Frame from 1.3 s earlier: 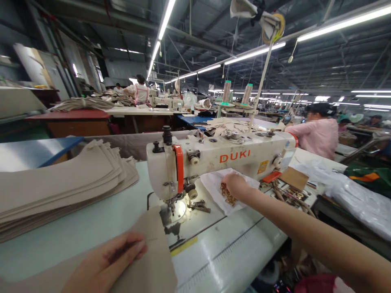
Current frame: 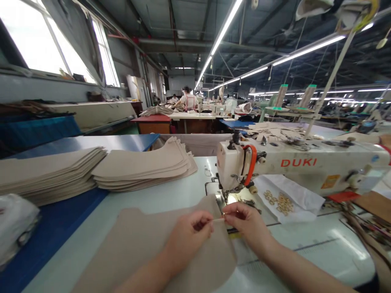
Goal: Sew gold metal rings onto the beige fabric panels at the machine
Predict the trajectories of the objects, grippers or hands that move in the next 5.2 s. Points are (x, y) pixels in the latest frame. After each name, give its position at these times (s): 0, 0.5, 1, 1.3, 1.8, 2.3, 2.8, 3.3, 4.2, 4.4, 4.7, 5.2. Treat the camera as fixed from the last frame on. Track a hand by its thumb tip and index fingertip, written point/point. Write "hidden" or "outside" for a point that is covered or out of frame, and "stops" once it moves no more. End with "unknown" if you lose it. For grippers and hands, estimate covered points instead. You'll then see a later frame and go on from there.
beige fabric panel: (153, 248) (153, 248) (153, 248) (153, 248) (153, 248) (153, 248) (153, 248) (153, 248) (153, 243) (156, 247) (153, 255) (154, 260)
gold metal ring: (224, 216) (217, 215) (216, 218) (218, 219) (215, 217) (210, 225) (211, 222) (210, 221) (217, 220) (220, 223) (216, 220) hidden
small beige fabric strip: (217, 220) (211, 215) (211, 218) (213, 220) (210, 218) (214, 223) (214, 221) (214, 220) (221, 220) (225, 222) (220, 219) (224, 219)
left hand: (212, 225)/(215, 229) (207, 219)/(209, 224) (209, 223)/(210, 228) (214, 221)/(211, 225) (214, 215)/(212, 218) (210, 228)/(209, 228) (213, 224)/(206, 226) (211, 222)/(209, 222) (207, 214)/(209, 204) (209, 225)/(213, 208) (209, 239)/(213, 217) (220, 221)/(223, 230)
right hand: (222, 218)/(224, 214) (215, 216)/(216, 214) (222, 219)/(213, 219) (215, 221)/(219, 219) (215, 215)/(218, 217) (212, 236)/(216, 228) (216, 223)/(219, 226) (216, 222)/(218, 223) (228, 225)/(227, 226) (230, 224)/(230, 225) (224, 224)/(226, 225) (219, 222)/(225, 221)

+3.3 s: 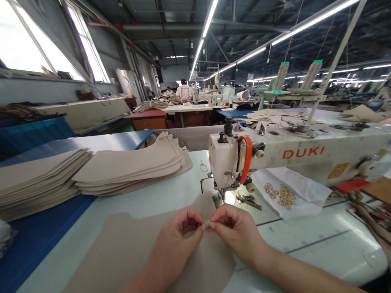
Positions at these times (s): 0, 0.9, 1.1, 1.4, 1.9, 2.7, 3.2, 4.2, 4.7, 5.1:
beige fabric panel: (145, 248) (146, 248) (150, 251) (147, 260) (147, 268) (147, 263) (148, 263) (149, 263) stops
gold metal ring: (203, 225) (212, 221) (216, 225) (210, 221) hidden hidden hidden hidden hidden hidden
small beige fabric strip: (207, 224) (216, 222) (220, 223) (215, 220) (220, 221) hidden hidden hidden hidden hidden
left hand: (204, 226)/(202, 226) (200, 216)/(203, 204) (203, 228)/(208, 208) (203, 243)/(208, 218) (215, 223)/(219, 232) (216, 222)/(219, 230) (216, 221)/(219, 229) (220, 219)/(221, 227) (216, 222)/(223, 224) (217, 223)/(223, 223)
right hand: (210, 226)/(212, 227) (225, 226)/(223, 228) (227, 225)/(226, 227) (220, 225)/(222, 227) (215, 223)/(220, 223) (229, 254)/(233, 251) (226, 256)/(225, 254) (226, 256)/(224, 254) (224, 239)/(224, 237) (223, 240)/(224, 237)

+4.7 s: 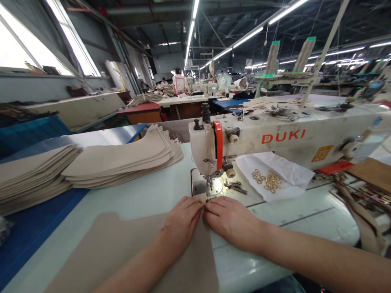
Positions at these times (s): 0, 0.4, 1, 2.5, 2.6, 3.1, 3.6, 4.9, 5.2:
beige fabric panel: (139, 250) (139, 248) (159, 217) (155, 229) stops
left hand: (199, 208)/(207, 210) (200, 209)/(207, 208) (209, 189)/(214, 190) (209, 189)/(214, 190) (210, 189)/(214, 191) (209, 188)/(213, 192) (208, 188)/(212, 191) stops
right hand: (208, 223)/(208, 221) (207, 223)/(208, 221) (215, 203)/(215, 201) (215, 200)/(214, 199) (214, 200)/(214, 199) (215, 201)/(215, 200) (216, 202)/(213, 199) (229, 177)/(228, 184) (229, 169)/(234, 177)

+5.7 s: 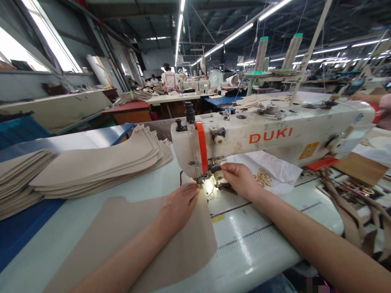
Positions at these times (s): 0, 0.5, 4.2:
beige fabric panel: (139, 237) (141, 234) outside
left hand: (198, 192)/(202, 195) (197, 192)/(201, 191) outside
right hand: (217, 172)/(219, 181) (205, 204)/(206, 208) (201, 219)/(193, 222)

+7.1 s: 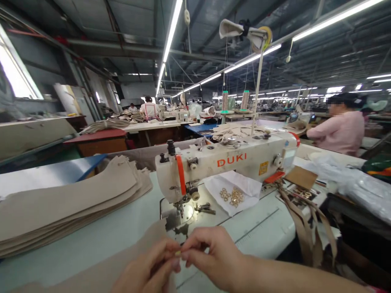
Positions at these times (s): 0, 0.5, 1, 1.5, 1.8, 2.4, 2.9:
small beige fabric strip: (178, 254) (172, 233) (173, 229) (175, 239) (170, 243) (165, 239) (165, 239)
gold metal ring: hidden hidden hidden (193, 217) (171, 237) (167, 235) (168, 236)
right hand: (181, 259)/(179, 265) (219, 194)/(221, 194) (221, 192)/(222, 194) (196, 222)/(198, 214) (171, 241)/(176, 234) (166, 239)/(170, 236) (167, 238)/(170, 237)

